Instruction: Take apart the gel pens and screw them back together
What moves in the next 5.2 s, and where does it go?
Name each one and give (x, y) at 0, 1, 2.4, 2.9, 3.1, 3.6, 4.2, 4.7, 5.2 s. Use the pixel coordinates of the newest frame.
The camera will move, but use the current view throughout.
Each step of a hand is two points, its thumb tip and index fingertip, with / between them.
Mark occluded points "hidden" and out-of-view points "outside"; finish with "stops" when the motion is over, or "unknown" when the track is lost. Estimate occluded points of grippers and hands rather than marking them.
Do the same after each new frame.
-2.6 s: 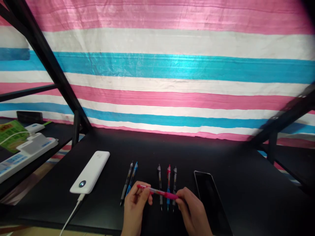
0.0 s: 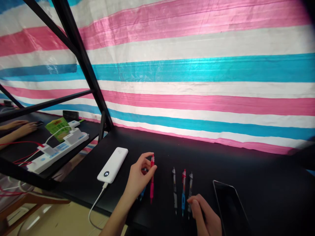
gray and black gel pen: (175, 190) (176, 190) (174, 200) (176, 197) (174, 196) (177, 191) (177, 193) (175, 194) (174, 193)
left hand: (156, 166)/(154, 156) (176, 195)/(180, 195) (179, 204)/(187, 198) (173, 198)/(173, 201) (172, 195)/(171, 202) (169, 189)/(172, 189) (167, 187)/(168, 188) (165, 189)/(166, 189) (162, 188)/(164, 188)
right hand: (193, 200)/(187, 204) (197, 200)/(191, 207) (191, 205)/(185, 202) (192, 199)/(183, 202) (193, 200)/(183, 197) (195, 198)/(189, 195) (193, 197)/(191, 195) (196, 194)/(194, 210) (195, 197)/(192, 199)

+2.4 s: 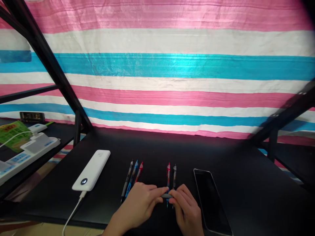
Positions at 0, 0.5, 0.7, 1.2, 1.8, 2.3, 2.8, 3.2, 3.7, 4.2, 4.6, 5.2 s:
gray and black gel pen: (158, 195) (160, 192) (158, 191) (161, 186) (162, 187) (159, 189) (158, 188) stops
left hand: (163, 198)/(170, 190) (157, 193)/(158, 196) (156, 191)/(155, 198) (152, 186)/(155, 185) (151, 184)/(152, 185) (149, 186)/(150, 186) (146, 186)/(148, 185) (148, 186)/(151, 187) (147, 187)/(150, 186) (146, 185)/(148, 185) (141, 183)/(144, 183) (142, 184)/(146, 184)
right hand: (173, 196)/(167, 195) (174, 190)/(167, 195) (175, 191)/(166, 190) (177, 189)/(172, 187) (176, 189)/(173, 187) (178, 185)/(176, 201) (176, 189)/(175, 190) (180, 187)/(175, 192) (177, 188)/(177, 198) (181, 187)/(179, 189) (192, 187)/(189, 187) (190, 187)/(188, 187)

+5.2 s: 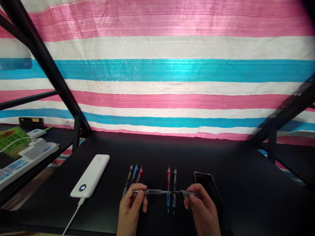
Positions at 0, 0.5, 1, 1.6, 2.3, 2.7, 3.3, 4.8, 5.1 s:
gray and black gel pen: (160, 192) (161, 195) (160, 194) (159, 195) (159, 197) (158, 197) (153, 184) (142, 184) (141, 179)
left hand: (142, 189)/(145, 189) (147, 192)/(151, 191) (146, 190)/(150, 189) (145, 190)/(149, 190) (145, 190)/(150, 191) (146, 191)/(150, 196) (147, 177)/(147, 168) (145, 170)/(143, 160) (147, 169)/(145, 153)
right hand: (191, 191)/(188, 191) (177, 196)/(175, 196) (176, 198)/(175, 199) (176, 200)/(173, 202) (174, 202)/(174, 204) (175, 199)/(176, 212) (170, 195)/(165, 201) (176, 194)/(172, 205) (175, 194)/(172, 206)

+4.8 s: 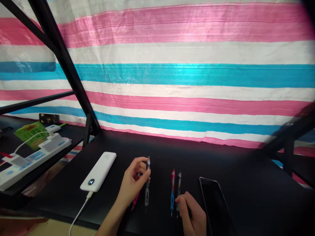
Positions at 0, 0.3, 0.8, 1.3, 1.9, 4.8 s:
gray and black gel pen: (148, 184) (146, 178) (146, 186) (146, 185) (148, 174) (147, 187)
left hand: (151, 170)/(149, 160) (153, 169)/(151, 154) (153, 172)/(151, 162) (150, 172)/(150, 165) (147, 179)/(152, 169) (145, 186)/(146, 180)

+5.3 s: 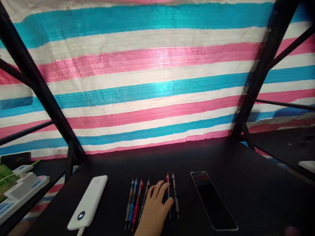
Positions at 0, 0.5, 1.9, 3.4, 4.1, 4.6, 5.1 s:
red gel pen with blue grip: (169, 195) (172, 204) (167, 208) (165, 208) (170, 207) stops
left hand: (170, 200)/(173, 199) (173, 205)/(184, 204) (156, 206)/(157, 208) (154, 205)/(154, 207) (153, 204)/(154, 206) (149, 203)/(150, 205) (150, 203)/(152, 206)

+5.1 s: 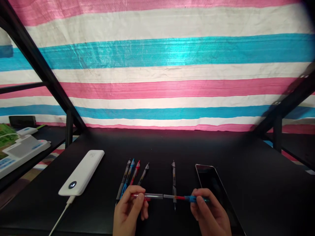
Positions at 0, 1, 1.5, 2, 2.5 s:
red gel pen with blue grip: (167, 197) (160, 201) (161, 202) stops
left hand: (144, 192)/(145, 193) (151, 195)/(152, 197) stops
right hand: (199, 194)/(195, 197) (178, 205)/(173, 207) (175, 210)/(172, 207) (173, 214)/(172, 206) (174, 209)/(174, 207)

